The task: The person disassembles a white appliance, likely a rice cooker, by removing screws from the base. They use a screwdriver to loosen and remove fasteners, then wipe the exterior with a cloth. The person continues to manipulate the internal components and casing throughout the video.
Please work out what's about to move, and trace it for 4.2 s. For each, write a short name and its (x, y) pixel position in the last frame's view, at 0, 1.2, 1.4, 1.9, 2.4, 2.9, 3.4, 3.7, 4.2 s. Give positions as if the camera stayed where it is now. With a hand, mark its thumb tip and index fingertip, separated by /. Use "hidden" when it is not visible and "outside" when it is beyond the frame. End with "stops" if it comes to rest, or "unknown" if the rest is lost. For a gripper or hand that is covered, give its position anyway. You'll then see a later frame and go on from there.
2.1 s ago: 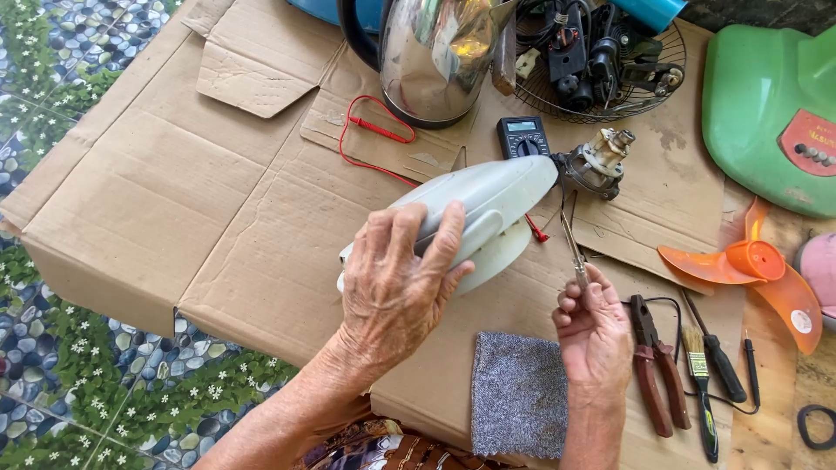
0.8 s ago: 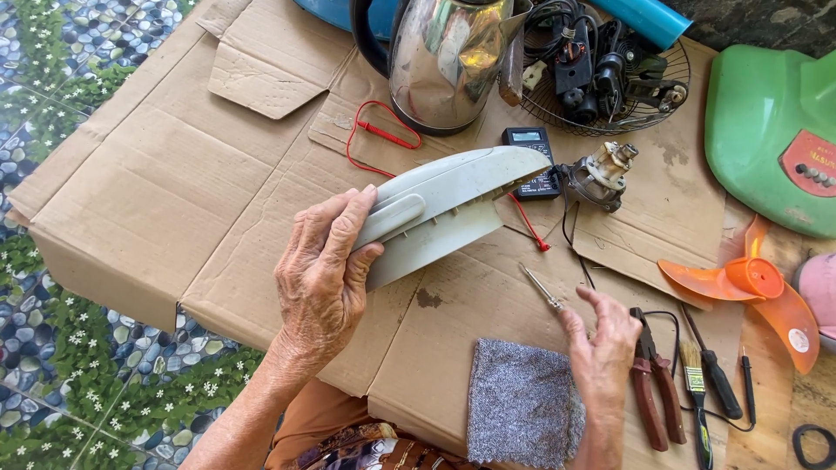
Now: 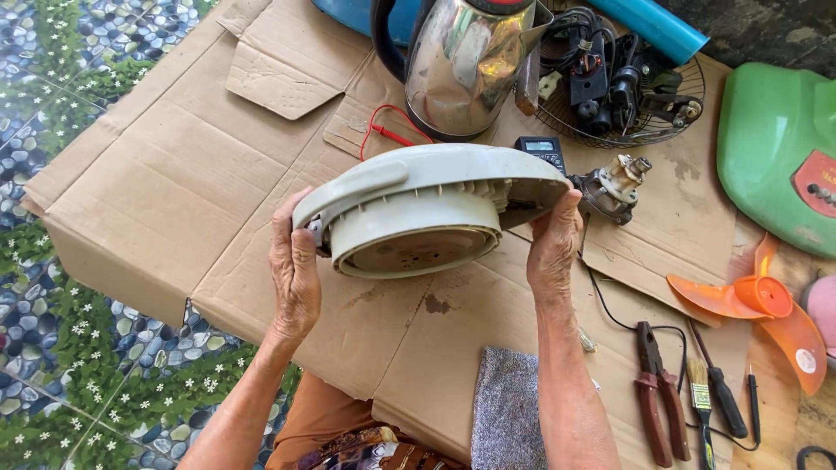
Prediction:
white rice cooker lid with round metal plate: (428, 211) (446, 256) stops
clear tester screwdriver with brass cap: (585, 341) (585, 341) (585, 341) (568, 319) (603, 319) (558, 277) (483, 288) (466, 283) (466, 285)
left hand: (301, 231)/(309, 186) (349, 247)/(338, 237) (354, 267)/(351, 234) (430, 345)/(433, 308) (418, 344)/(422, 310) (406, 354)/(425, 327) stops
right hand: (579, 195)/(547, 169) (545, 214)/(544, 222) (556, 250)/(568, 239) (576, 341)/(582, 334) (604, 345)/(613, 312) (534, 368)/(547, 285) (495, 304)/(495, 279) (483, 296)/(484, 275) (484, 295)/(484, 276)

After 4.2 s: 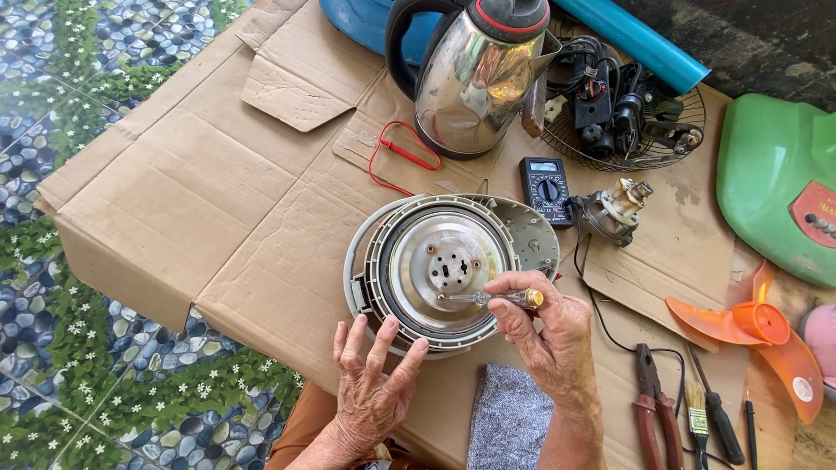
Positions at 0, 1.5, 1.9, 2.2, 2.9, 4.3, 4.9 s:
clear tester screwdriver with brass cap: (491, 299) (506, 287) (501, 288) (493, 290) (471, 286) (468, 280) (468, 280)
left hand: (409, 367)/(426, 343) (410, 367)/(429, 343) (409, 368)/(429, 343) (411, 371)/(429, 346) (479, 294)/(476, 272) (495, 275)/(486, 267) (486, 288)/(487, 266)
right hand: (490, 309)/(490, 290) (507, 288)/(508, 274) (502, 291)/(505, 278) (478, 296)/(489, 281) (466, 283)/(472, 276) (486, 263)/(469, 253) (469, 278)/(471, 255)

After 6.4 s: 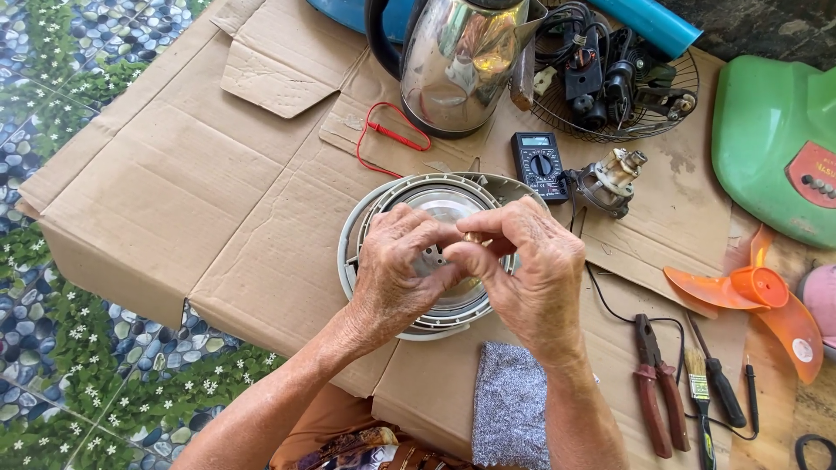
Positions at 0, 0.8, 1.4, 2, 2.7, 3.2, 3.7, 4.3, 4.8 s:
clear tester screwdriver with brass cap: (457, 245) (453, 245) (457, 250) (466, 253) (460, 255) (456, 260) (455, 266) (454, 262) (449, 267)
left hand: (474, 272)/(465, 244) (472, 262)/(472, 239) (475, 262)/(477, 235) (482, 270)/(483, 239) (478, 272)/(481, 241) (477, 274)/(479, 247) (483, 278)/(483, 254) (477, 285)/(479, 240) (473, 275)/(479, 248)
right hand: (442, 253)/(462, 230) (457, 255)/(445, 213) (458, 253)/(445, 225) (471, 260)/(465, 233) (453, 259)/(459, 240) (462, 261)/(460, 238) (463, 270)/(459, 251) (459, 255)/(462, 231) (459, 265)/(457, 243)

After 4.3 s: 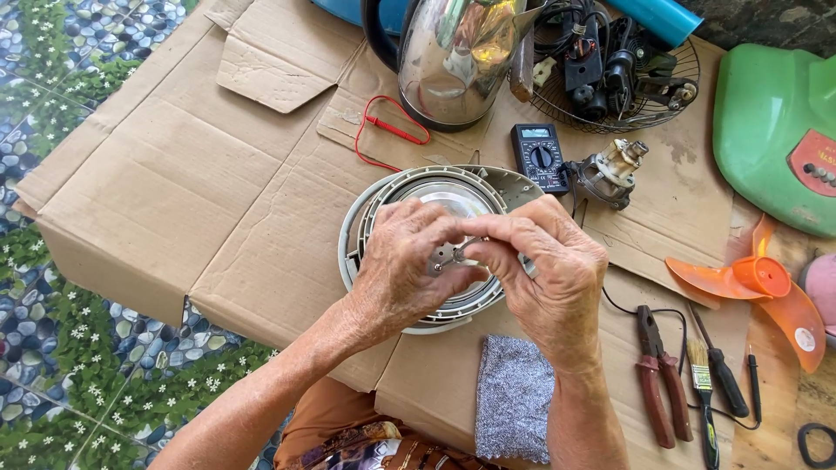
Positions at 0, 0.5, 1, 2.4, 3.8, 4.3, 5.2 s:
clear tester screwdriver with brass cap: (457, 255) (453, 260) (454, 256) (464, 251) stops
right hand: (462, 248)/(465, 223) (462, 258)/(460, 235) (468, 255)/(466, 237) (474, 259)/(472, 219) (450, 245)/(471, 227) (451, 250)/(473, 230) (462, 256)/(467, 230)

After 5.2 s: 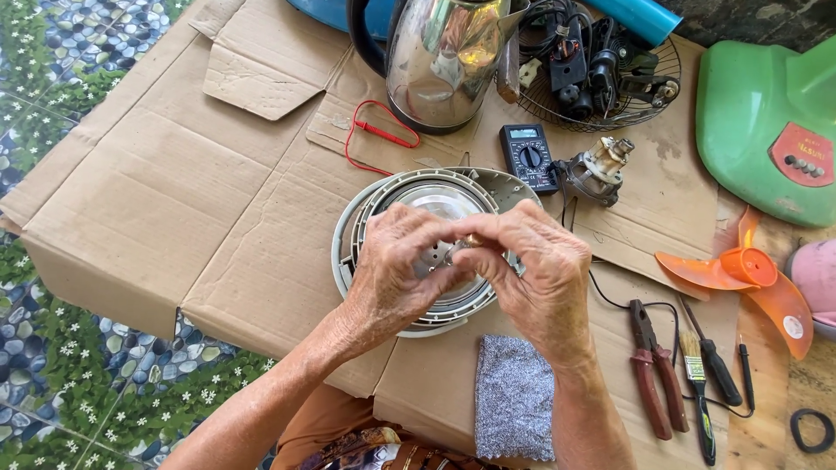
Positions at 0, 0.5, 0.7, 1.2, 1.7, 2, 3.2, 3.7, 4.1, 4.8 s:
left hand: (476, 274)/(470, 236) (468, 271)/(477, 241) (476, 269)/(464, 250) (476, 278)/(468, 242) (469, 276)/(482, 240) (480, 280)/(471, 253) (468, 269)/(462, 245) (472, 268)/(466, 245) (463, 263)/(463, 240) (471, 273)/(475, 237)
right hand: (450, 258)/(453, 231) (462, 258)/(454, 232) (448, 260)/(474, 232) (446, 263)/(452, 237) (462, 267)/(469, 239) (447, 273)/(473, 234) (451, 261)/(457, 217) (450, 259)/(464, 215) (438, 245)/(462, 223) (457, 255)/(446, 227)

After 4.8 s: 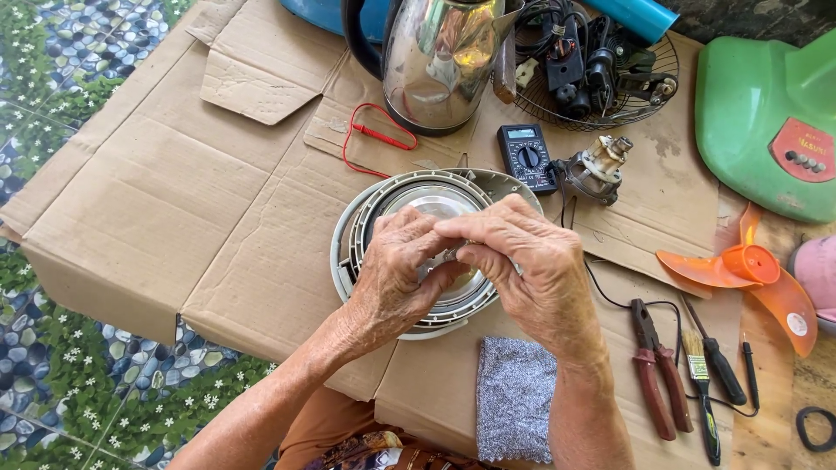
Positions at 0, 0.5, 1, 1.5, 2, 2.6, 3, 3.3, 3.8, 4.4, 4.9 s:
clear tester screwdriver with brass cap: (451, 253) (466, 243) (464, 244) (463, 248) (458, 241) (463, 244) (462, 249) (461, 248) (458, 251) (455, 257) (455, 241)
left hand: (469, 273)/(471, 237) (486, 261)/(486, 240) (480, 263)/(476, 243) (479, 267)/(481, 240) (466, 251)/(473, 236) (471, 255)/(481, 235) (466, 255)/(479, 234) (466, 255)/(477, 237) (472, 259)/(472, 237) (474, 269)/(470, 244) (463, 264)/(458, 235)
right hand: (452, 255)/(442, 228) (452, 241)/(473, 220) (466, 256)/(469, 219) (468, 258)/(469, 226) (449, 235)/(462, 221) (448, 239)/(467, 229) (446, 243)/(463, 237) (448, 244)/(461, 235) (463, 245)/(459, 221) (463, 267)/(461, 226) (434, 248)/(458, 221)

